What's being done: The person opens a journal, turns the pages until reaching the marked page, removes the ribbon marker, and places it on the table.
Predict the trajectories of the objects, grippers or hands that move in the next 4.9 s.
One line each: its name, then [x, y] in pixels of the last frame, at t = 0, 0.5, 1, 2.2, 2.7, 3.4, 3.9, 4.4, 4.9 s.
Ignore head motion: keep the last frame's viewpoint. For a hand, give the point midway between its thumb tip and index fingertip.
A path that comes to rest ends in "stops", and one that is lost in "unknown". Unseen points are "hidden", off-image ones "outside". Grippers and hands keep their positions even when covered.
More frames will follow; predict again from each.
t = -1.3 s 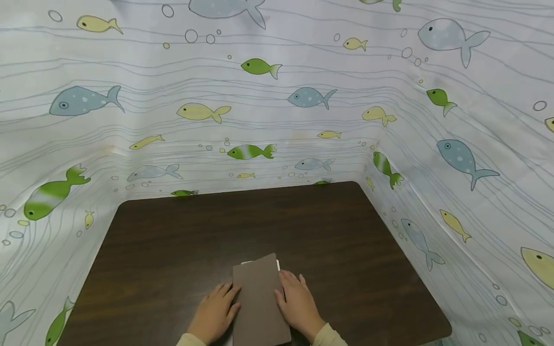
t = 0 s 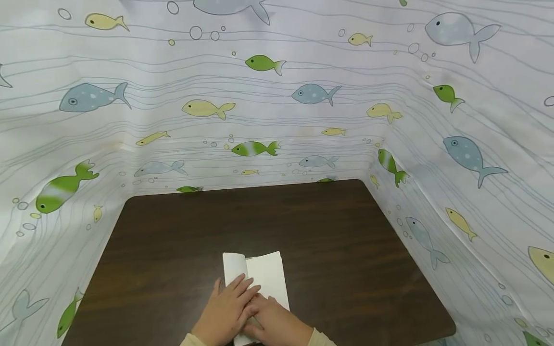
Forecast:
brown journal with white pages: [256, 296] [245, 299] stops
left hand: [254, 298] [234, 301] [229, 299] [227, 297] [227, 298] [226, 296] [209, 283] [224, 300] [226, 301]
right hand: [231, 320] [269, 297] [271, 290] [271, 300] [269, 291] [246, 292] [223, 318] [233, 319] [270, 318]

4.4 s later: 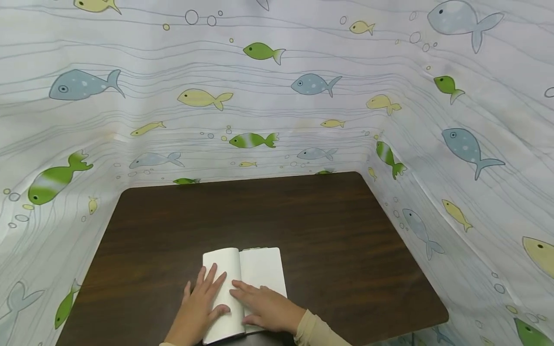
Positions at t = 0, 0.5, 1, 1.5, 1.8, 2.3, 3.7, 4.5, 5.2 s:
left hand: [223, 292] [225, 293] [221, 294] [220, 294] [215, 295] [196, 280] [218, 296] stops
right hand: [232, 311] [268, 310] [264, 300] [247, 300] [230, 311] [220, 314] [264, 305] [264, 304] [262, 301]

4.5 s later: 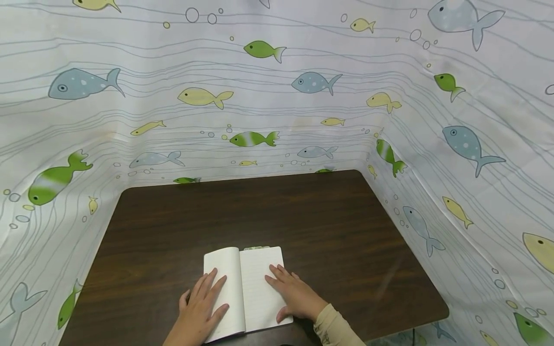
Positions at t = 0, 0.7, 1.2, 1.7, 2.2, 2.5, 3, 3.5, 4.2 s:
left hand: [221, 296] [221, 295] [221, 295] [221, 295] [214, 298] [218, 295] [211, 285] [220, 296] [221, 297]
right hand: [266, 302] [264, 300] [265, 288] [258, 285] [233, 315] [230, 323] [227, 323] [239, 311] [265, 305]

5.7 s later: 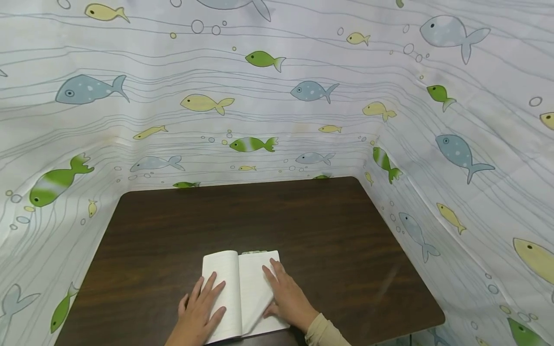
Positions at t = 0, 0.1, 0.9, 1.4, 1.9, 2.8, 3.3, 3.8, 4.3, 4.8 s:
left hand: [220, 299] [220, 300] [220, 316] [196, 285] [222, 302] [220, 303] [221, 303] [221, 303] [218, 305] [200, 292]
right hand: [259, 293] [259, 290] [230, 333] [228, 331] [228, 327] [265, 313] [264, 309] [259, 292] [233, 318] [224, 329]

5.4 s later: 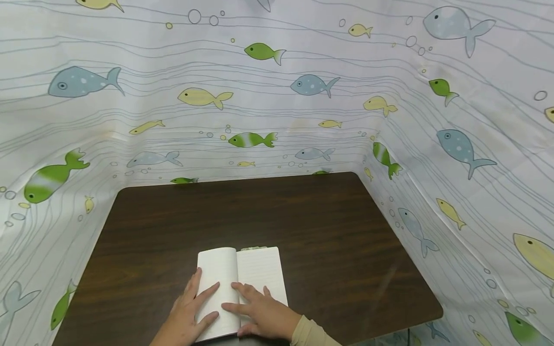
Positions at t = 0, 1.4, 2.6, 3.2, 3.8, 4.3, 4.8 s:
brown journal with white pages: [239, 290] [241, 284] [243, 278] stops
left hand: [214, 304] [221, 301] [227, 294] [228, 292] [221, 286] [215, 289] [220, 302]
right hand: [223, 325] [226, 317] [266, 293] [270, 288] [240, 301] [227, 310] [266, 295]

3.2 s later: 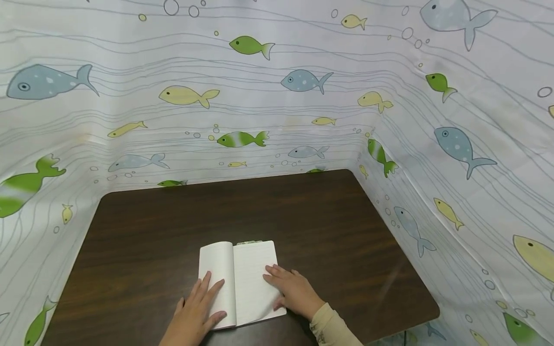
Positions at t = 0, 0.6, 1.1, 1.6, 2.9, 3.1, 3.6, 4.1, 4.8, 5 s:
left hand: [219, 302] [211, 297] [205, 301] [210, 314] [214, 306] [213, 307] [211, 306] [211, 306] [205, 298] [205, 301]
right hand: [264, 296] [231, 313] [218, 323] [260, 304] [264, 297] [261, 297] [261, 294] [244, 283] [229, 310] [254, 297]

